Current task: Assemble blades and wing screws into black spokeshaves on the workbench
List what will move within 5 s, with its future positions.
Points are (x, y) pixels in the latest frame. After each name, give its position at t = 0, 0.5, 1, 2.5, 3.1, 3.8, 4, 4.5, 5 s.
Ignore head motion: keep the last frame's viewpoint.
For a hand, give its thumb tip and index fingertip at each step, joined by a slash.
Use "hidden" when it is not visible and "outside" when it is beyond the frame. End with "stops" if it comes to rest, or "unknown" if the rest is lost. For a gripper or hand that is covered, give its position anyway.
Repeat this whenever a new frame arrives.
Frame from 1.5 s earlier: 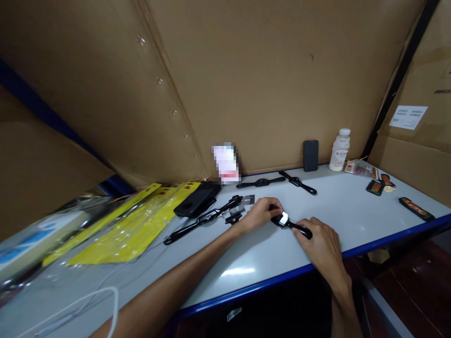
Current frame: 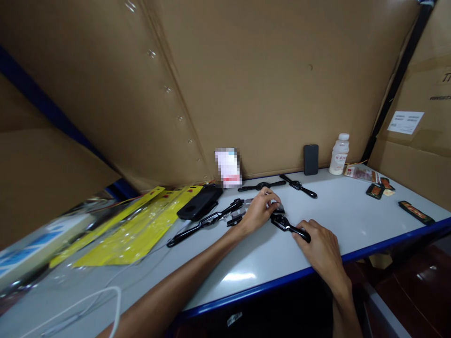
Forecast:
shiny steel blade: (277, 207) (283, 215) (285, 219) stops
small black cap plate: (262, 218) (262, 218) (262, 218) (262, 218) (262, 218) (270, 208) (275, 210) (282, 220) (282, 220)
left hand: (277, 204)/(280, 205) (283, 210)/(285, 213) (281, 215)/(289, 216) (277, 204)/(285, 204) (255, 211)/(258, 211) (278, 211)/(277, 214) (281, 214)/(283, 216) (249, 205)/(251, 207) (251, 214)/(252, 216)

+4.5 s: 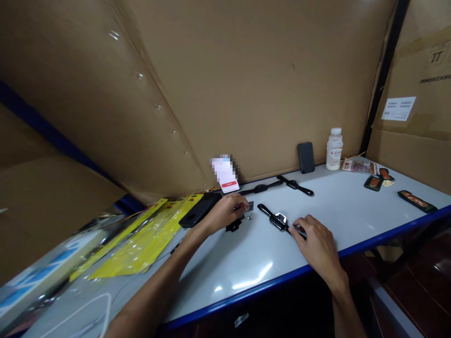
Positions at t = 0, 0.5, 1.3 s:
small wing screw: (248, 217) (247, 214) (273, 214)
left hand: (246, 208)/(249, 210) (249, 217)/(251, 218) (276, 216)/(277, 217)

